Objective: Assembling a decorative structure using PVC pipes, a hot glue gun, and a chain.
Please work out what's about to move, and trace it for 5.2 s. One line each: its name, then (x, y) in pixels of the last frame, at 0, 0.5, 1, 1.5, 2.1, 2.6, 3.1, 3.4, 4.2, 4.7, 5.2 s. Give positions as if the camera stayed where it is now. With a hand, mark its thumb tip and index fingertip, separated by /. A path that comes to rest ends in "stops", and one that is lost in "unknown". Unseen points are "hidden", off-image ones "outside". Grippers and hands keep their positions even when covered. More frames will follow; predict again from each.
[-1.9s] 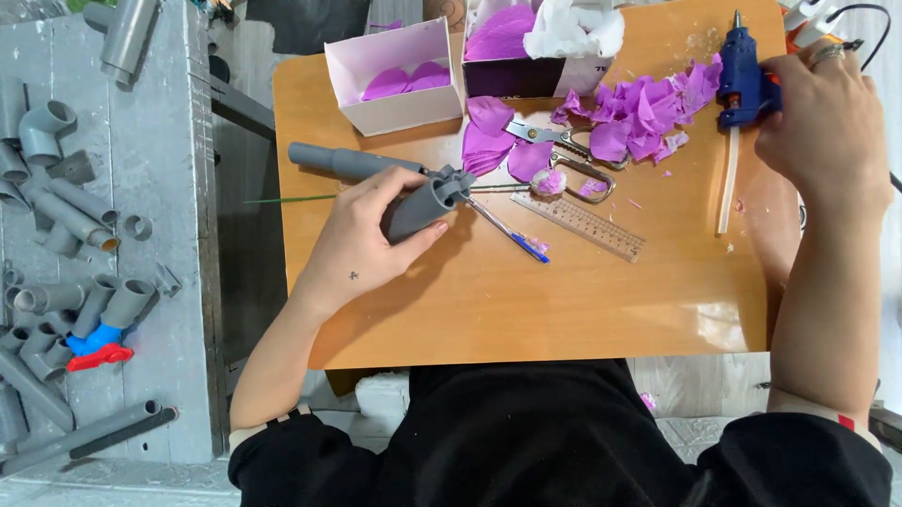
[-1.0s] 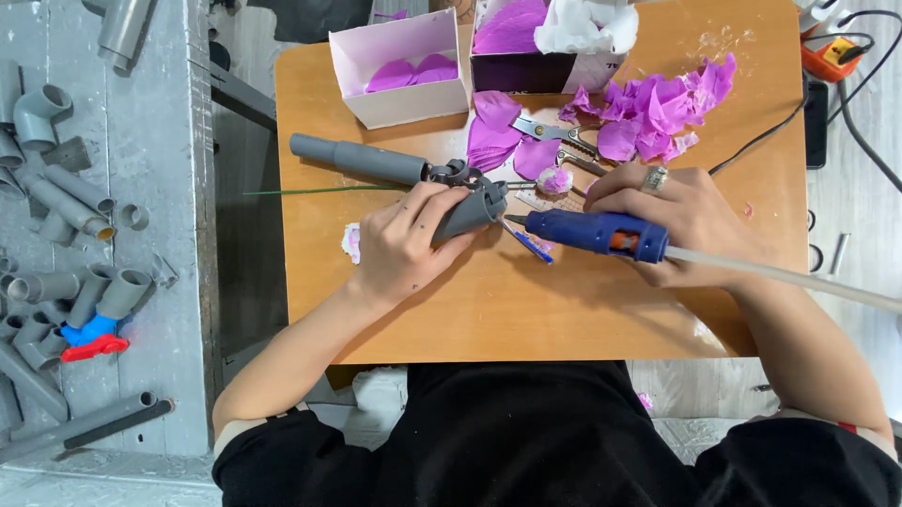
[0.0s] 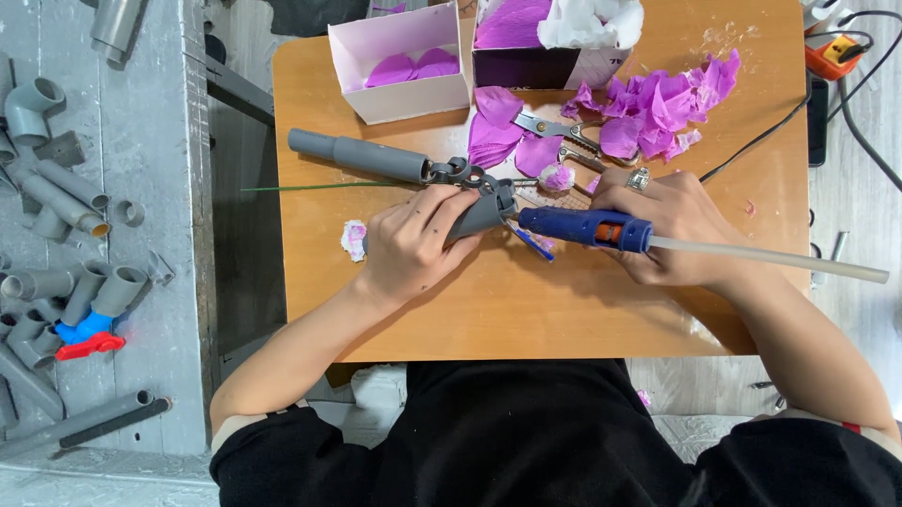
blue hot glue gun: (588, 228) (592, 230) (589, 232) (592, 228) (595, 232) (591, 241) (573, 246) (562, 252) (562, 251) (570, 248) (580, 242)
left hand: (475, 223)/(471, 190) (473, 223)/(471, 191) (489, 224)/(472, 193) (492, 227)/(473, 190) (471, 216)/(466, 193) (503, 243)/(463, 204) (464, 208)/(463, 205) (467, 211)/(480, 204) (458, 206)/(477, 199) (473, 207)/(473, 186) (489, 220)/(462, 194)
right hand: (614, 246)/(601, 215) (613, 250)/(595, 215) (597, 244)/(588, 216) (595, 238)/(586, 211) (611, 258)/(597, 218) (609, 262)/(593, 229) (588, 266)/(580, 242) (571, 263)/(571, 241) (570, 266)/(577, 244) (576, 266)/(571, 238) (584, 254)/(571, 225)

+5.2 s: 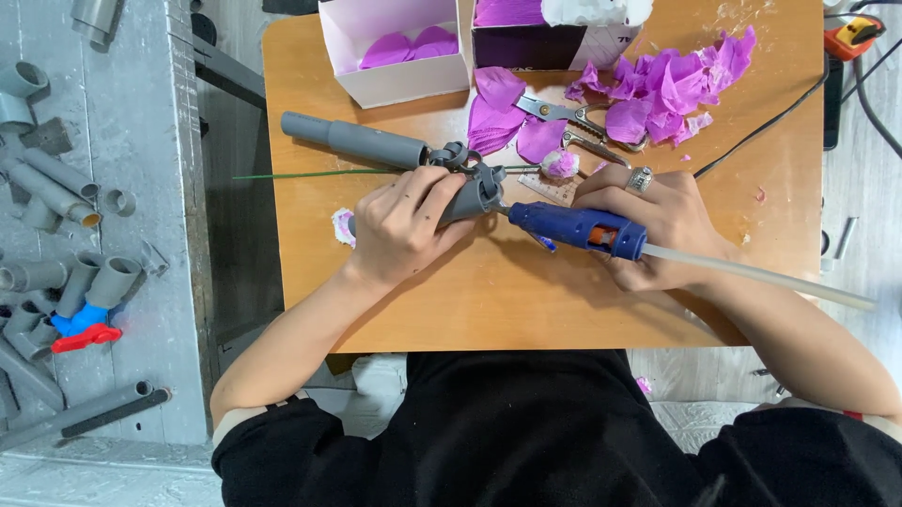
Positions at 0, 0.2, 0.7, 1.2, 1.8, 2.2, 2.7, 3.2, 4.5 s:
blue hot glue gun: (582, 228) (574, 227) (576, 225) (585, 225) (608, 224) (600, 220) (597, 223) (581, 239) (572, 242)
two gray PVC pipe handles joined by a ring chain: (472, 179) (476, 177) (477, 180) (476, 181) (472, 172) (463, 169) (467, 175) (479, 168) (495, 175)
left hand: (487, 205)/(459, 178) (488, 209)/(465, 177) (492, 211)/(474, 162) (494, 216)/(476, 159) (479, 203)/(462, 184) (447, 224)/(459, 176) (453, 257)/(481, 196) (469, 281)/(493, 203) (482, 275)/(510, 206)
right hand: (586, 241)/(573, 210) (579, 241)/(570, 208) (580, 230)/(575, 207) (594, 233)/(585, 207) (602, 242)/(595, 217) (591, 235)/(587, 212) (589, 237)/(585, 217) (588, 257)/(580, 228) (576, 256)/(569, 230)

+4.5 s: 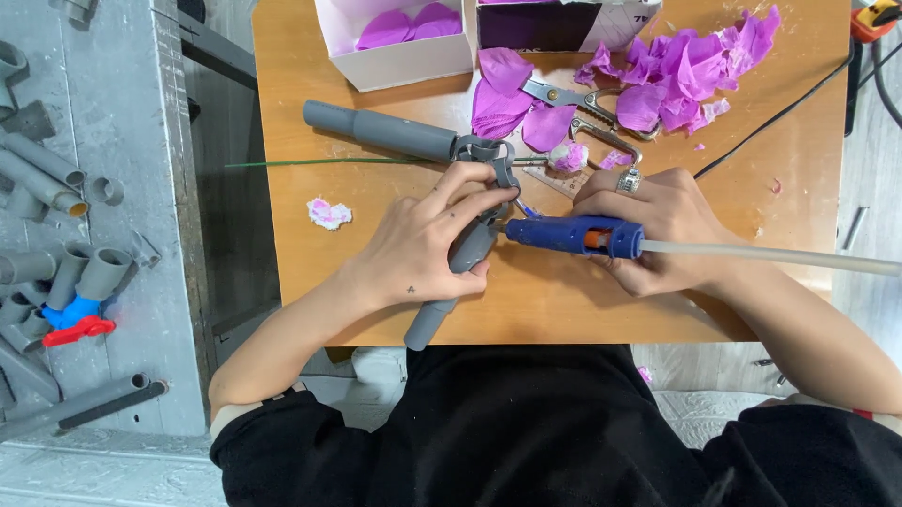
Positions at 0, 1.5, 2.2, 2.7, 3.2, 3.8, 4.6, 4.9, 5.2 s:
blue hot glue gun: (578, 235) (571, 228) (568, 230) (573, 232) (575, 230) (558, 233) (576, 233) (579, 231) (600, 225)
left hand: (483, 268)/(514, 197) (484, 265)/(519, 199) (482, 266)/(517, 193) (482, 266)/(518, 193) (484, 268)/(518, 194) (483, 268)/(523, 197) (489, 265)/(518, 184) (490, 265)/(514, 179) (488, 260)/(511, 171)
right hand: (582, 251)/(575, 223) (583, 241)/(582, 214) (576, 244)/(574, 218) (587, 243)/(588, 221) (585, 245)/(583, 220) (574, 235)/(570, 218) (579, 246)/(576, 220) (580, 246)/(578, 220) (599, 241)/(592, 219)

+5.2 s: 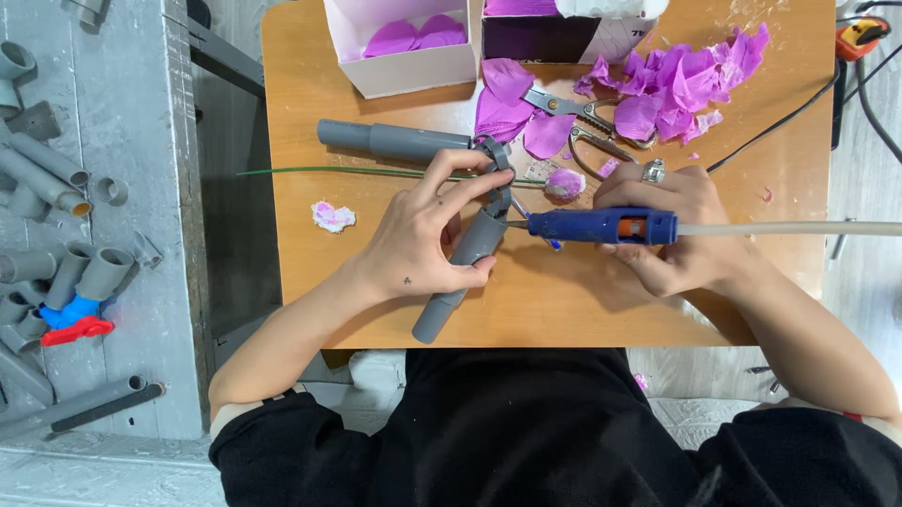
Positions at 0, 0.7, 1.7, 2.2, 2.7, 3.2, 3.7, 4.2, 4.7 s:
blue hot glue gun: (602, 225) hidden (746, 106) (754, 67) stops
two gray PVC pipe handles joined by a ring chain: (496, 158) (490, 149) (491, 152) (490, 165) (513, 160) (534, 149) (554, 136) (544, 151) (538, 149)
left hand: (490, 261)/(514, 174) (489, 255)/(501, 165) (491, 262)/(504, 168) (504, 247)/(495, 143) (501, 244)/(503, 133) (435, 179)/(436, 119) (419, 168)/(412, 131) (413, 190)/(373, 164) (412, 160)/(363, 135)
right hand: (600, 242)/(593, 221) outside/(891, 109) (775, 155)/(794, 95) (501, 319)/(490, 243) (608, 257)/(580, 212) (712, 164)/(712, 118) (758, 124)/(739, 74) (745, 115)/(742, 95) (732, 86)/(759, 118)

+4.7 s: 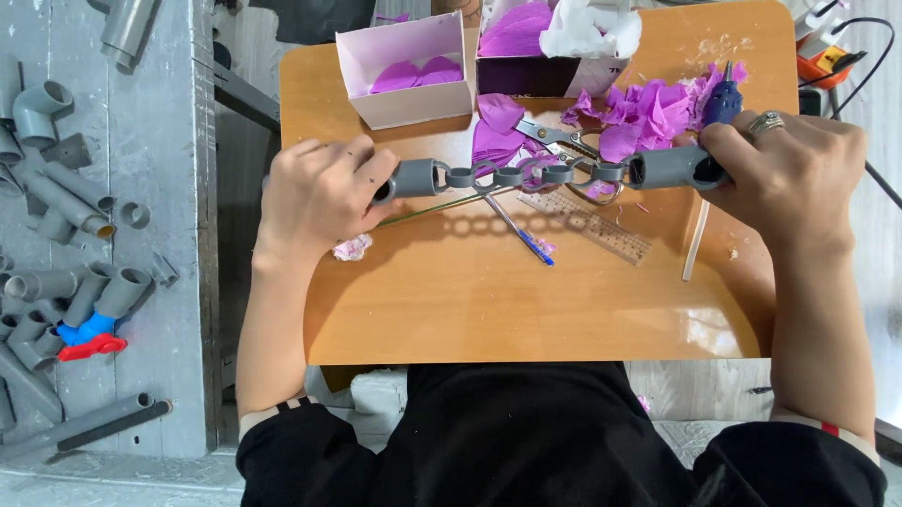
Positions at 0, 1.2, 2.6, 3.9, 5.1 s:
two gray PVC pipe handles joined by a ring chain: (533, 173) (528, 174) (530, 175) (512, 174) (526, 166)
left hand: (418, 184)/(375, 161) (405, 177)/(384, 142) (378, 149)/(366, 163) (372, 152)/(346, 157) (404, 183)/(353, 179)
right hand: (705, 118)/(732, 145) (697, 117)/(733, 169) (700, 105)/(730, 148) (677, 146)/(708, 163) (693, 129)/(720, 142)

